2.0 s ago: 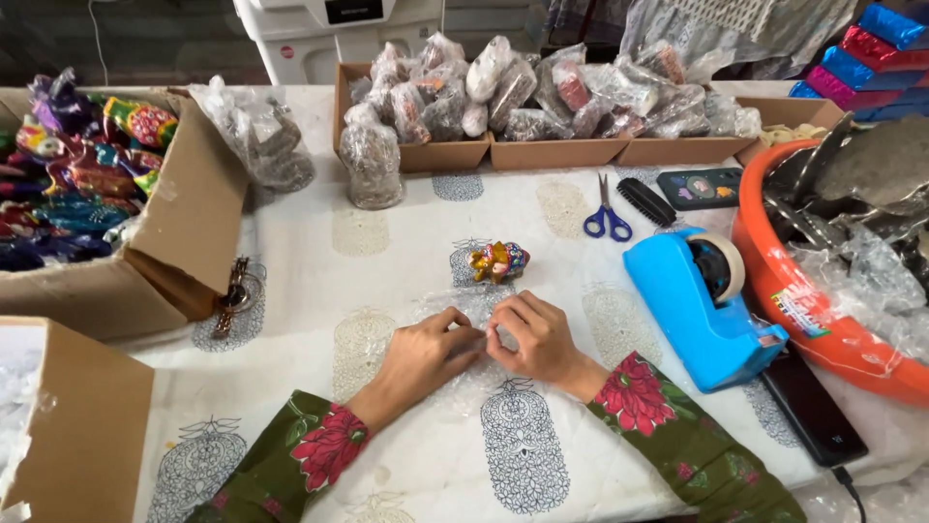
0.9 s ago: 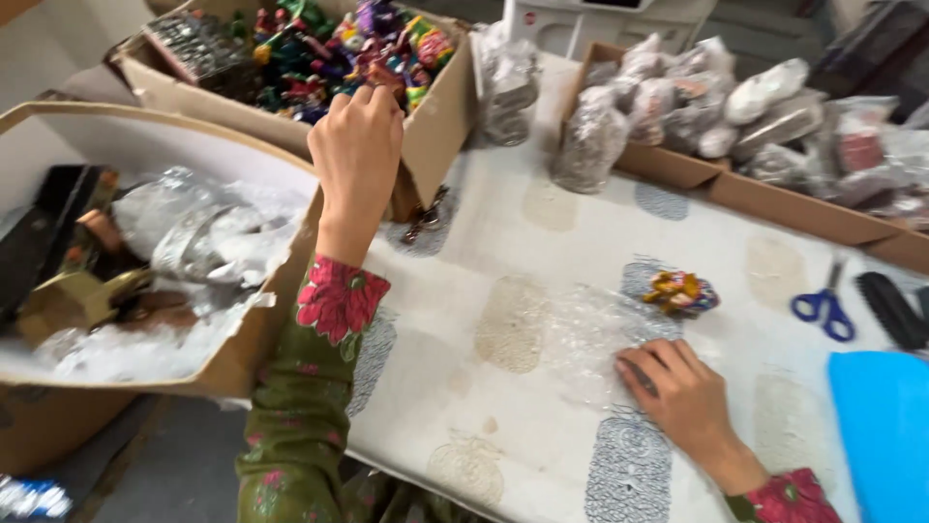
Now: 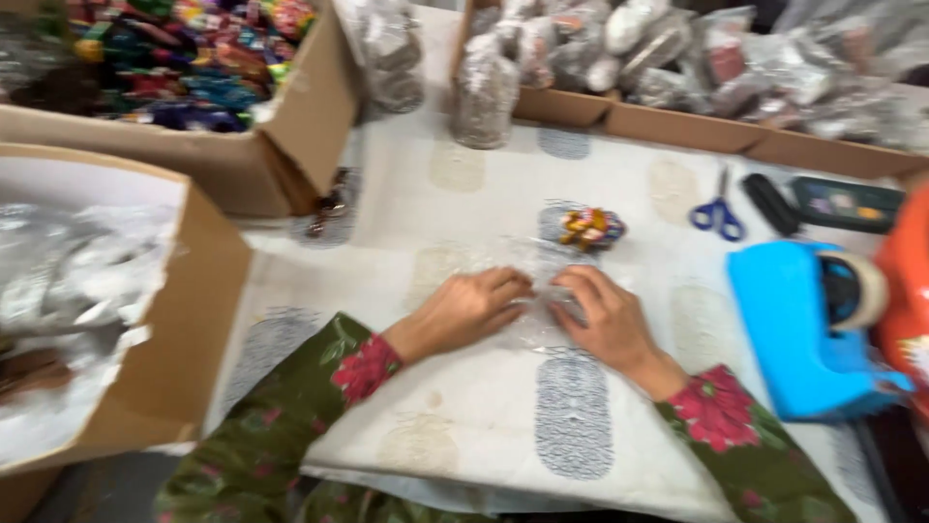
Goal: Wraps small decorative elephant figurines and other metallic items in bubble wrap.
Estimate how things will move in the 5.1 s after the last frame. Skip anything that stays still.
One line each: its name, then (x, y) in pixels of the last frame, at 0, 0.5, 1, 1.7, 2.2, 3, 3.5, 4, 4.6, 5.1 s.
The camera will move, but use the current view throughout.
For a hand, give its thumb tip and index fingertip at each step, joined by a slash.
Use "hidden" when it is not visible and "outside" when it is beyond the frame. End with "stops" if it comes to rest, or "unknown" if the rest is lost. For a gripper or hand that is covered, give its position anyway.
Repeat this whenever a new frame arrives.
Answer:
gold painted elephant figurine: (591, 228) (591, 228) (591, 228) (549, 302) (597, 286) (597, 285) (581, 297) (586, 325) (536, 343) (616, 274)
clear bubble wrap sheet: (525, 298) (535, 294) (547, 308) (529, 314) (535, 302) (554, 300) (543, 292) (542, 282) (550, 281) (551, 291)
left hand: (515, 304)/(518, 286) (519, 324)/(528, 285) (538, 294)/(548, 281) (528, 265)/(541, 250) (519, 257)/(525, 251) (553, 312)/(536, 243) (547, 323)/(525, 250) (532, 299)/(529, 251) (548, 319)/(546, 260) (559, 330)/(554, 256)
right hand: (554, 306)/(560, 283) (552, 320)/(563, 272) (582, 290)/(597, 255) (568, 315)/(585, 289) (585, 310)/(604, 273) (582, 299)/(601, 273) (568, 317)/(582, 282) (567, 339)/(604, 306) (527, 373)/(549, 335) (607, 277)/(627, 262)

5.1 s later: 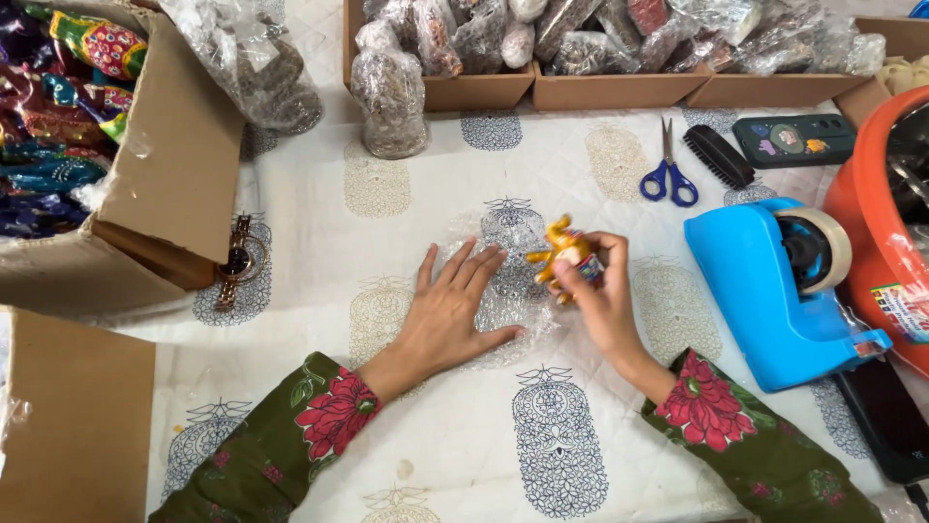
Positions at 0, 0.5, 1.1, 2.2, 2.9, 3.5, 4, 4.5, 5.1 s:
gold painted elephant figurine: (568, 259) (600, 248) (518, 287) stops
clear bubble wrap sheet: (502, 291) (515, 287) (507, 287) (521, 275) (518, 279) (523, 280) (515, 278) stops
left hand: (519, 333)/(497, 252) (528, 356)/(503, 258) (519, 337)/(482, 239) (523, 361)/(512, 347) (515, 355)/(508, 347) (510, 357)/(513, 349) (507, 347)/(496, 346) (512, 355)/(507, 344) (512, 353)/(551, 339)
right hand: (558, 266)/(577, 240) (591, 269)/(630, 232) (551, 330)/(530, 263) (547, 354)/(563, 328) (587, 353)/(594, 342) (564, 362)/(580, 333) (582, 352)/(594, 343) (615, 309)/(630, 304) (567, 346)/(566, 336)

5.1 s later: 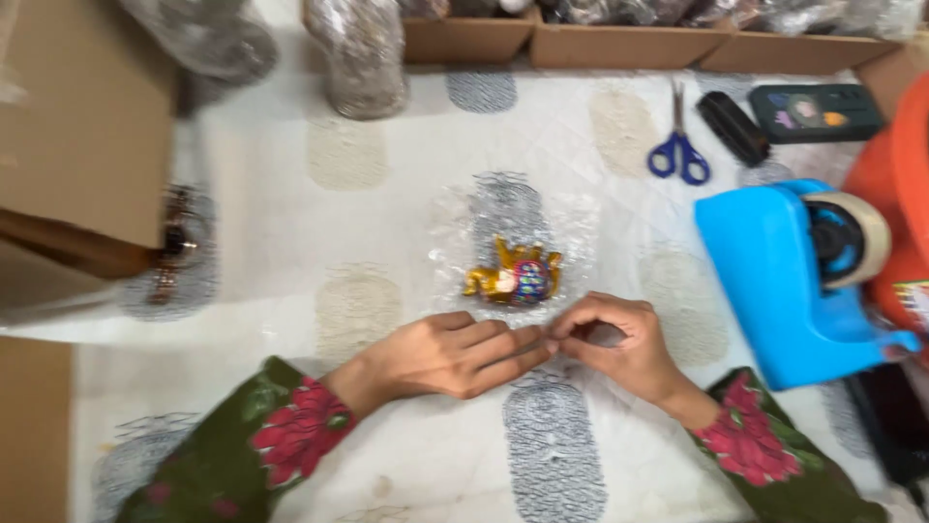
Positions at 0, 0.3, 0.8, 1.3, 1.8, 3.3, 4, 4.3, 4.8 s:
clear bubble wrap sheet: (515, 264) (522, 271) (515, 305) (504, 309) (519, 302) (531, 270) stops
left hand: (505, 357)/(550, 345) (495, 354)/(531, 345) (432, 263)/(421, 245) (14, 126)/outside (506, 373)/(519, 317) (548, 334)/(542, 314) (543, 343)/(547, 305) (543, 342)/(544, 309) (546, 338)/(534, 328)
right hand: (562, 346)/(562, 336) (543, 347)/(549, 338) (530, 332)/(536, 316) (519, 349)/(518, 341) (573, 327)/(567, 317) (566, 329)/(573, 321) (570, 311)/(574, 308) (577, 304)/(576, 306) (577, 289)/(574, 296)

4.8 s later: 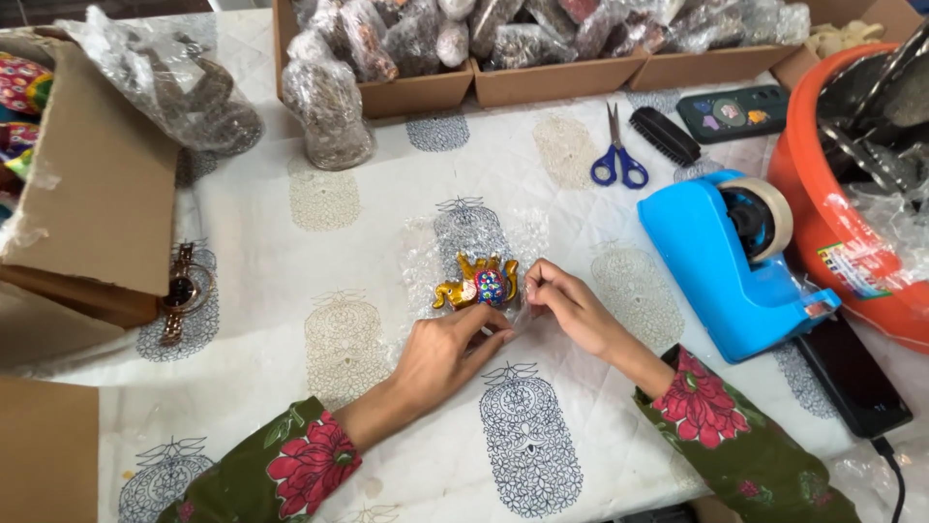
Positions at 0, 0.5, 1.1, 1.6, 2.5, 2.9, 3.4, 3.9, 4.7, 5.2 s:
gold painted elephant figurine: (480, 285) (480, 285) (480, 285) (480, 285) (480, 285) (480, 285) (480, 285) (491, 293) (501, 303) (500, 302)
clear bubble wrap sheet: (476, 276) (479, 270) (473, 272) (471, 277) (477, 304) (477, 304) (477, 304) (477, 304) (490, 304) (487, 307)
left hand: (508, 337)/(496, 329) (502, 327)/(492, 319) (505, 327)/(494, 321) (511, 336)/(496, 330) (499, 394)/(534, 369) (530, 445)/(546, 442) (533, 484)/(559, 490) (479, 330)/(488, 304) (490, 338)/(503, 286) (490, 332)/(499, 285)
right hand: (537, 292)/(535, 298) (540, 282)/(538, 291) (551, 275)/(547, 283) (555, 269)/(552, 277) (606, 229)/(615, 222) (591, 268)/(582, 235) (543, 267)/(554, 220) (538, 262)/(558, 208) (551, 253)/(561, 211) (546, 258)/(560, 229)

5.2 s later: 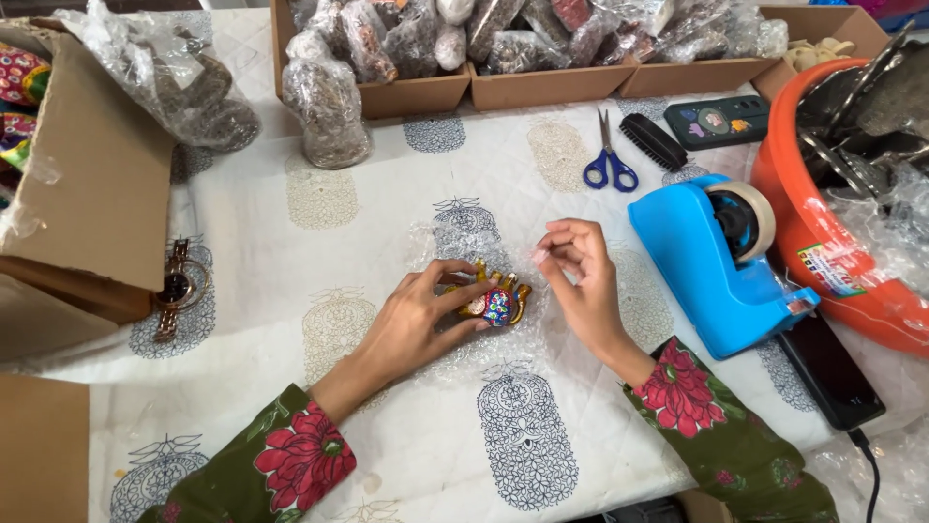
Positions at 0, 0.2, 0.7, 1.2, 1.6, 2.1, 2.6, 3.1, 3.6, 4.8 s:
gold painted elephant figurine: (492, 302) (489, 302) (478, 307) (472, 304) (466, 301) (470, 301) (471, 294) (480, 308) (479, 315) (475, 319)
clear bubble wrap sheet: (482, 305) (475, 303) (460, 303) (456, 301) (443, 332) (450, 311) (468, 314) (472, 316) (464, 320) (436, 328)
left hand: (484, 331)/(492, 285) (483, 329)/(483, 285) (484, 333)/(479, 276) (477, 325)/(469, 297) (457, 314)/(437, 291) (422, 356)/(431, 347) (469, 293)/(480, 271) (482, 286)/(473, 279) (477, 291)/(477, 280) (449, 248)/(448, 233)
right hand: (537, 258)/(551, 230) (521, 278)/(528, 257) (500, 307)/(498, 299) (497, 317)/(483, 289) (504, 313)/(481, 298) (504, 316)/(477, 300) (506, 315)/(495, 304) (516, 307)/(507, 298) (502, 317)/(511, 305) (489, 339)/(474, 316)

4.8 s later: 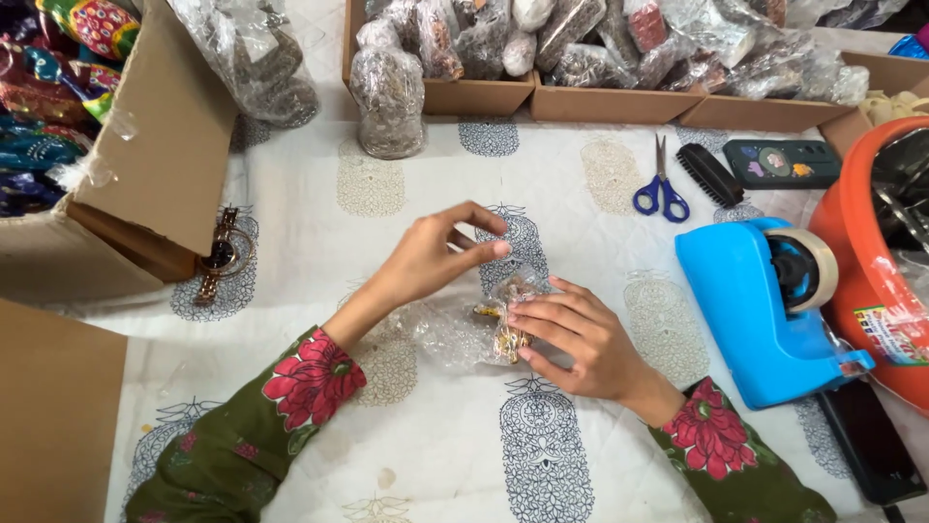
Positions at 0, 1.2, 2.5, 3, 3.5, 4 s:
gold painted elephant figurine: (509, 324) (529, 339) (562, 304) (565, 304) (533, 290) (545, 303)
clear bubble wrap sheet: (482, 328) (525, 335) (569, 308) (569, 308) (514, 275) (526, 295)
left hand: (498, 250)/(498, 236) (531, 317)/(521, 294) (539, 331)/(581, 281) (553, 339)/(570, 269) (453, 230)/(437, 191) (545, 331)/(557, 275)
right hand: (524, 347)/(513, 321) (540, 326)/(539, 283) (572, 283)/(570, 264) (570, 282)/(569, 263) (561, 283)/(563, 265) (559, 277)/(571, 240)

